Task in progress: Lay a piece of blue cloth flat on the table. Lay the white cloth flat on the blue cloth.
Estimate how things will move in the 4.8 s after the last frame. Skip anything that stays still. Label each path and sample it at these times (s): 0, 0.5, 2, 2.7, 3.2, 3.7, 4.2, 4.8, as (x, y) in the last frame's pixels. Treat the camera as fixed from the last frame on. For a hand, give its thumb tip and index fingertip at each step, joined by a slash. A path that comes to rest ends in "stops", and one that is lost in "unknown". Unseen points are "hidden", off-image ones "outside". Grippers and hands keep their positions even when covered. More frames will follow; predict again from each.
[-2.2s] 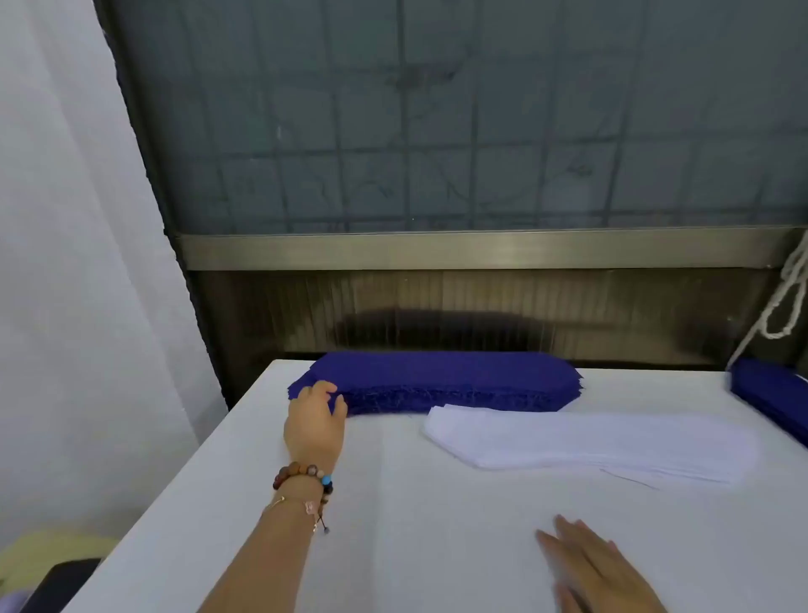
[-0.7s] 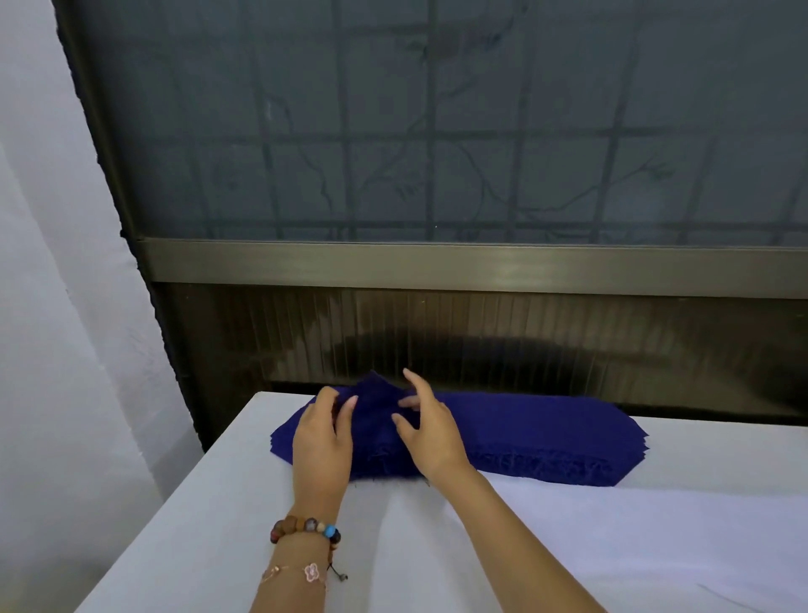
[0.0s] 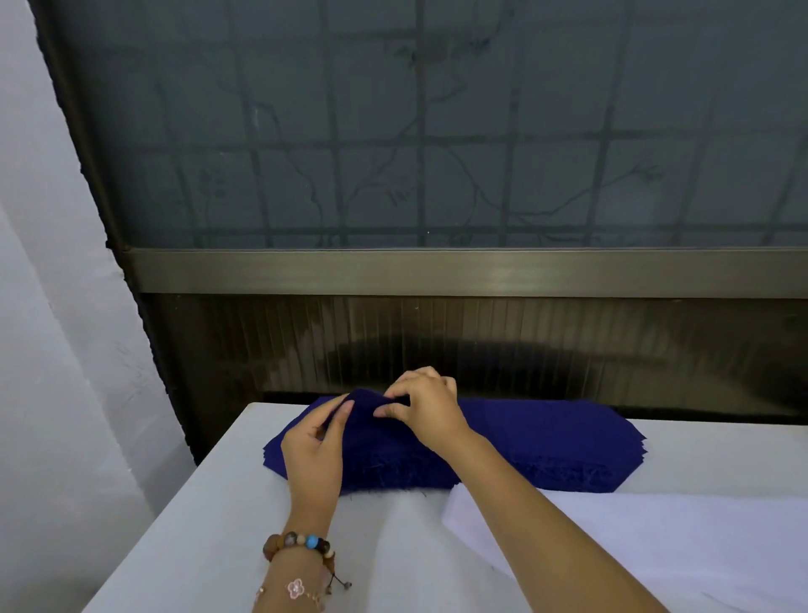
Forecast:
blue cloth piece: (473, 427) (441, 419) outside outside outside outside stops
left hand: (343, 409)/(343, 393) (326, 405)/(320, 396) (308, 608)/outside outside/(321, 611) outside (323, 592)/(334, 564) (505, 493)/(477, 469) (498, 509)/(501, 505)
right hand: (377, 405)/(379, 394) (521, 415)/(527, 407) outside outside outside outside (681, 520)/(674, 512) (682, 518)/(665, 491)

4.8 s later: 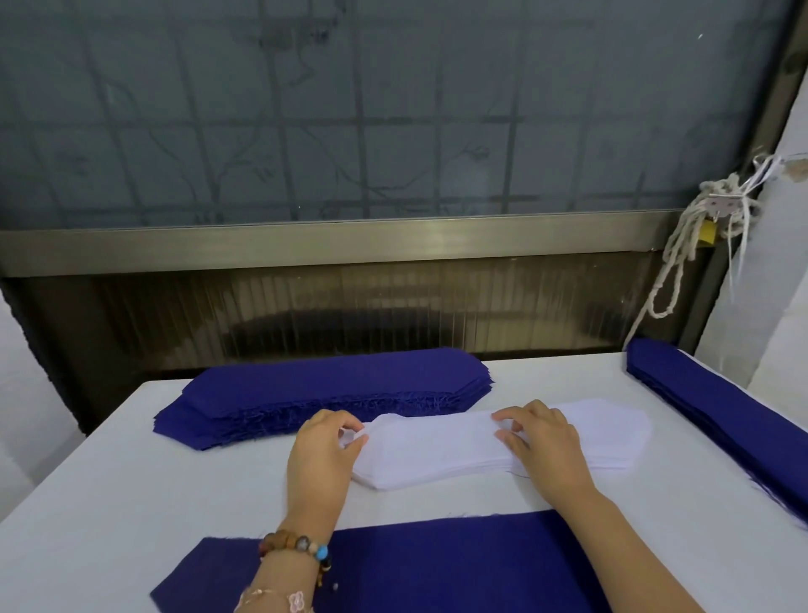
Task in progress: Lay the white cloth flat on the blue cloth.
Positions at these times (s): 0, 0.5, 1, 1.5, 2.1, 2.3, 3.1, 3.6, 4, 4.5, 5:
white cloth piece: (486, 440) (484, 440) (479, 439) (474, 435) (469, 437) (464, 426) (410, 511) (402, 563) stops
left hand: (362, 435)/(362, 431) (392, 433)/(402, 425) (367, 412)/(377, 402) (347, 416)/(361, 411) (327, 426)/(333, 413) (317, 418)/(293, 403) (215, 497)/(209, 487) (201, 555)/(201, 545) (206, 552)/(201, 533) (206, 560)/(214, 546) (196, 566)/(213, 546)
right hand: (501, 422)/(495, 406) (500, 417)/(497, 383) (494, 426)/(497, 422) (591, 418)/(600, 414) (615, 402)/(632, 399) (616, 396)/(628, 396) (602, 457)/(609, 465) (590, 508)/(605, 528) (588, 514)/(590, 509) (599, 519)/(587, 497) (596, 509)/(591, 492)

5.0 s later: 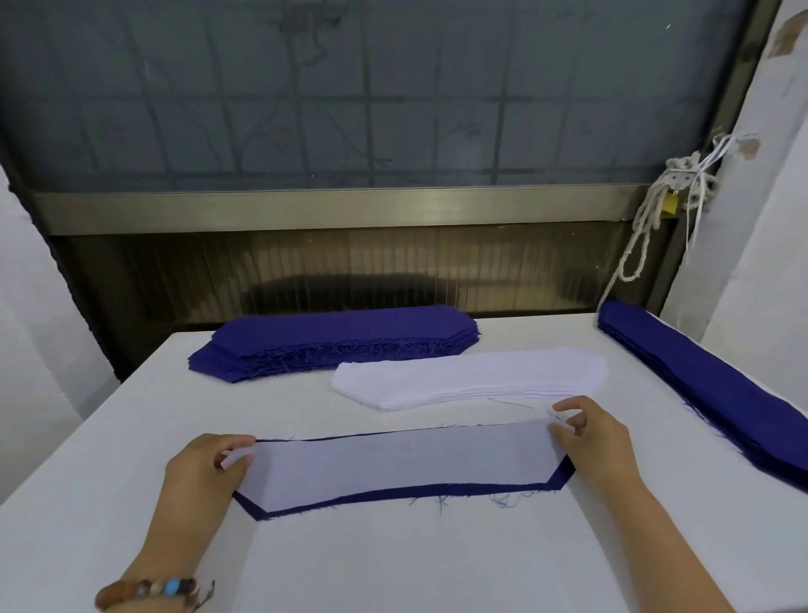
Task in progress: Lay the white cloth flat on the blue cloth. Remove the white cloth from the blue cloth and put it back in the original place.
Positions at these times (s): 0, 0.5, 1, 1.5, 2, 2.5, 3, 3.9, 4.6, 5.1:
white cloth piece: (471, 375) (471, 375) (471, 375) (471, 375) (471, 375) (464, 370) (457, 369) (459, 367) (465, 370) (450, 364)
left hand: (238, 461)/(251, 447) (248, 463)/(262, 457) (275, 468)/(268, 454) (297, 413)/(300, 406) (367, 369)/(347, 355) (362, 370)/(367, 357) (376, 364)/(387, 361) (361, 360)/(369, 369) (352, 364)/(356, 360) (325, 366)/(330, 359)
right hand: (558, 424)/(555, 411) (549, 427)/(539, 430) (536, 429)/(537, 425) (523, 394)/(517, 397) (456, 373)/(453, 374) (451, 374)/(452, 373) (451, 369)/(455, 355) (519, 355)/(521, 354) (592, 356)/(602, 364) (575, 341)/(576, 352)

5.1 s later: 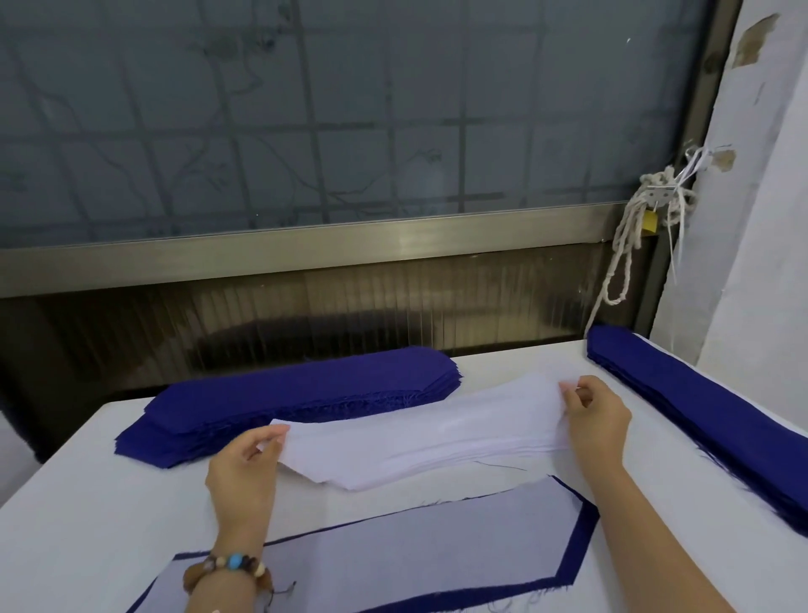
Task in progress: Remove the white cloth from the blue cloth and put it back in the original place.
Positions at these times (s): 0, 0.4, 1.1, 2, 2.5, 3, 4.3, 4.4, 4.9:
white cloth piece: (427, 427) (404, 430) (369, 545) (372, 564) (374, 563) (375, 559) (379, 564) (379, 561) (242, 551)
left hand: (280, 437)/(285, 430) (237, 437)/(238, 417) (167, 551)/(177, 538) (172, 576)/(181, 564) (187, 584)/(187, 554) (191, 581)/(188, 551) (209, 585)/(202, 572) (214, 595)/(202, 586) (215, 578)/(193, 583)
right hand: (567, 383)/(570, 394) (562, 395)/(567, 421) (560, 474)/(567, 492) (561, 488)/(570, 502) (573, 490)/(570, 482) (583, 492)/(575, 488) (546, 486)/(544, 488) (528, 502)/(532, 500) (522, 493)/(525, 503)

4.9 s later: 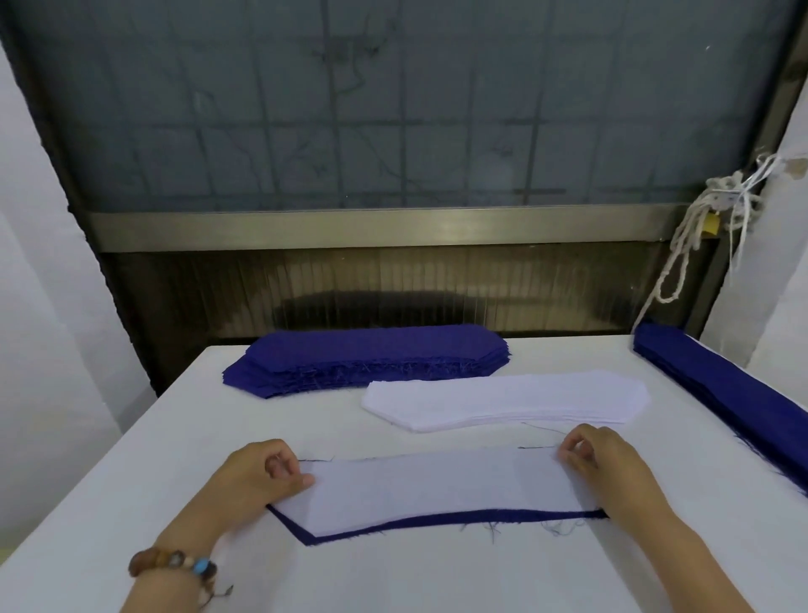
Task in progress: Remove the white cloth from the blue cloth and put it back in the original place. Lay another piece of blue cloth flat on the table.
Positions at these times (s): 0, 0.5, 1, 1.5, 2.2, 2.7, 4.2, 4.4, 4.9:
left hand: (311, 478)/(295, 479) (288, 348)/(292, 347) (282, 348)/(262, 338) (285, 345)/(279, 329) (271, 336)/(270, 336) (266, 341)/(262, 328) (265, 331)/(264, 320) (258, 332)/(256, 323) (249, 342)/(251, 338)
right hand: (563, 452)/(566, 459) (415, 362)/(410, 362) (347, 347)/(355, 344) (345, 351)/(355, 344) (345, 349)/(355, 342) (346, 349)/(355, 343) (317, 343)/(313, 324) (354, 338)/(358, 328) (449, 333)/(462, 332)

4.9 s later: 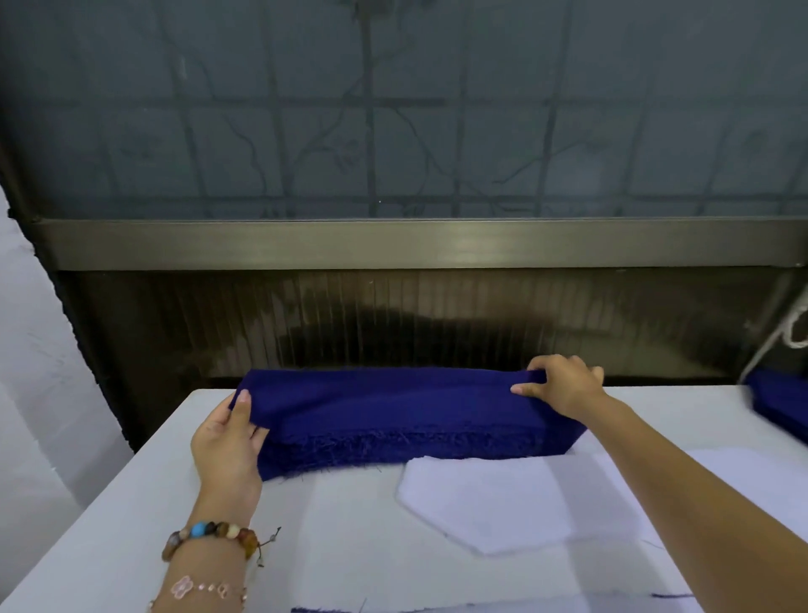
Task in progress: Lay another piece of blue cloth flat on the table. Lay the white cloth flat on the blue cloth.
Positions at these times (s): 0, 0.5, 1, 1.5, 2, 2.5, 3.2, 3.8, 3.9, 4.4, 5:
blue cloth piece: (401, 397) (419, 401) (444, 412) (501, 557) outside outside outside outside outside outside outside
left hand: (245, 397)/(248, 388) (277, 408)/(277, 380) (261, 409)/(259, 381) (265, 567)/(276, 526) outside/(291, 592) outside outside outside outside outside outside
right hand: (509, 383)/(525, 381) (560, 386)/(567, 400) (636, 390)/(643, 398) (769, 530)/(770, 567) (801, 590)/outside (793, 606)/(794, 611) outside/(803, 598) outside/(800, 603) outside/(801, 604) outside outside/(755, 610)

